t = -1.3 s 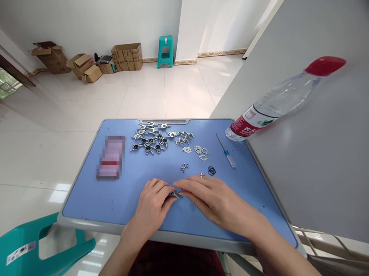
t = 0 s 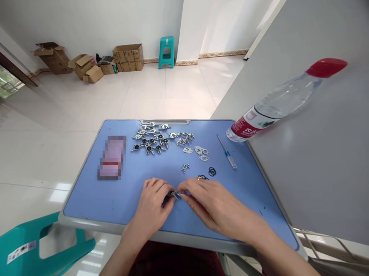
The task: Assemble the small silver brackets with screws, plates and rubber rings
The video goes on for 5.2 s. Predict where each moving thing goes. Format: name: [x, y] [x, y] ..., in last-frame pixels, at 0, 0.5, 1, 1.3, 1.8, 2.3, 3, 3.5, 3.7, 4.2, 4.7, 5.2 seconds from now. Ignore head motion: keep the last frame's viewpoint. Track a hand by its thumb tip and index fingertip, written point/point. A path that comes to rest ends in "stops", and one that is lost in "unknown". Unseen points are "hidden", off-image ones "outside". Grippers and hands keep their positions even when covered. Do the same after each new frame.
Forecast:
small silver bracket assembly: [174, 195] [174, 194] [174, 195] [173, 194] [174, 194] [175, 192] [174, 189] [174, 186] [173, 186] [173, 189] stops
small purple-handled screwdriver: [186, 192] [191, 192] [184, 188] [187, 190] [193, 188] [200, 180] [188, 180] [200, 163] [202, 164] [206, 160] [198, 161] hidden
left hand: [172, 194]/[175, 195] [170, 194]/[176, 195] [171, 194]/[176, 194] [172, 194]/[177, 195] [171, 195]/[176, 194] [171, 193]/[172, 193] [173, 193]/[173, 186] [165, 190]/[168, 174] [168, 189]/[175, 168] [169, 190]/[177, 181] [167, 191]/[172, 175] [161, 189]/[167, 174]
right hand: [184, 195]/[180, 198] [180, 185]/[193, 198] [186, 188]/[178, 189] [181, 192]/[187, 195] [183, 182]/[189, 190] [191, 174]/[193, 182] [176, 175]/[180, 179] [193, 162]/[191, 163] [195, 161]/[193, 164] [199, 158]/[199, 164] [200, 161]/[199, 169] [189, 171]/[185, 172]

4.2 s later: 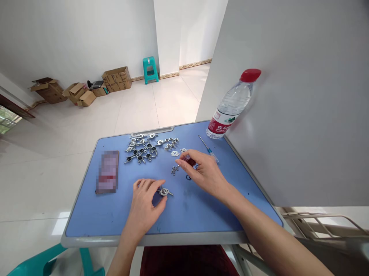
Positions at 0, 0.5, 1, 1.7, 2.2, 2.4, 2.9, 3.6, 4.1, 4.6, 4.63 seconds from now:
small purple-handled screwdriver: [184, 160] [180, 162] hidden hidden [180, 182] [177, 187] [174, 191] [173, 189] [173, 188] [175, 179] [173, 179]
left hand: [161, 194]/[167, 184] [160, 195]/[162, 179] [154, 194]/[157, 179] [161, 194]/[161, 175] stops
right hand: [178, 160]/[180, 164] [182, 162]/[182, 170] [178, 173]/[176, 175] [177, 175]/[176, 177] [176, 180]/[174, 184] [173, 187]/[172, 191] [173, 185]/[170, 193] [173, 189]/[169, 197] [168, 187]/[167, 191] [169, 175]/[168, 179] [169, 176]/[168, 180]

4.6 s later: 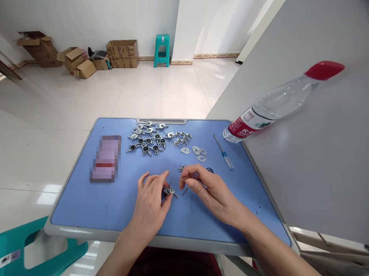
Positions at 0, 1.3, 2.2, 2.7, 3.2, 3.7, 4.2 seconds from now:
small purple-handled screwdriver: [190, 182] [175, 188] [177, 188] [179, 189] [181, 190] [179, 194] [177, 196]
right hand: [186, 177]/[181, 181] [182, 189]/[170, 185] [179, 187]/[171, 183] [180, 190]/[170, 182] [183, 189]/[169, 183] [184, 194]/[166, 190] [181, 193]/[170, 193]

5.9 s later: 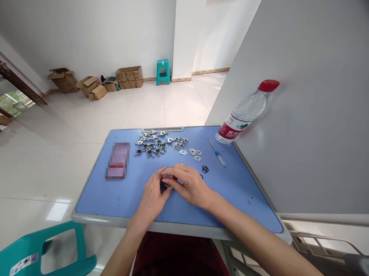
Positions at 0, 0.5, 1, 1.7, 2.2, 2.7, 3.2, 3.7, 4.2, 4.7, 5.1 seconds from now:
small purple-handled screwdriver: [167, 178] [168, 178] [169, 178] hidden hidden [167, 180] [171, 178] [176, 175] [174, 178] [175, 176] [177, 172]
right hand: [167, 178]/[161, 178] [166, 178]/[159, 179] [169, 174]/[162, 175] [166, 178]/[159, 179] [166, 178]/[162, 183] [169, 179]/[157, 175] [167, 177]/[165, 180] [176, 173]/[172, 174] [174, 174]/[168, 177] [174, 173]/[171, 173] [178, 171]/[169, 170]

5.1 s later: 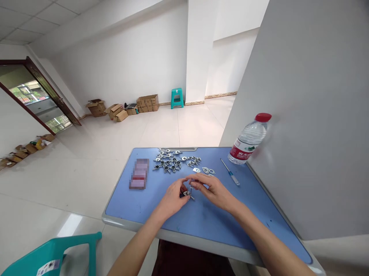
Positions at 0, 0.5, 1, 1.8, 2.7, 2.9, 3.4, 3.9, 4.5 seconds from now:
left hand: [188, 196]/[190, 183] [189, 195]/[191, 182] [190, 195]/[191, 182] [188, 197]/[189, 181] [188, 197]/[189, 181] [188, 197]/[189, 181] [188, 197]/[189, 181] [189, 196]/[188, 189] [189, 196]/[186, 191]
right hand: [192, 182]/[184, 181] [195, 182]/[192, 186] [192, 181]/[192, 182] [192, 182]/[198, 184] [194, 180]/[191, 183] [193, 180]/[192, 184] [194, 178]/[191, 180] [189, 181]/[186, 184] [190, 181]/[187, 184]

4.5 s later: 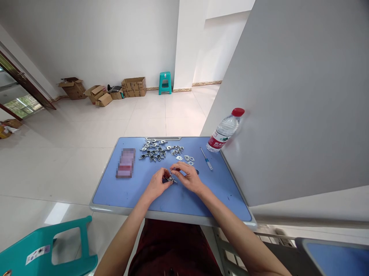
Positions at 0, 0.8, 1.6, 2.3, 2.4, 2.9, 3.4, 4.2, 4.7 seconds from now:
small purple-handled screwdriver: [172, 171] hidden [172, 168] [172, 171] [172, 171] [172, 170] [182, 162] [177, 169] [177, 170]
left hand: [172, 182]/[169, 177] [170, 181]/[172, 176] [171, 181]/[170, 177] [172, 181]/[172, 174] [172, 181]/[172, 174] [171, 180]/[171, 173] [170, 181]/[172, 170] stops
right hand: [173, 170]/[170, 172] [166, 175]/[159, 177] [171, 169]/[167, 167] [171, 169]/[168, 172] [171, 169]/[168, 173] [172, 170]/[167, 167] [181, 163]/[178, 161] [178, 168]/[175, 167] [178, 169]/[175, 169]

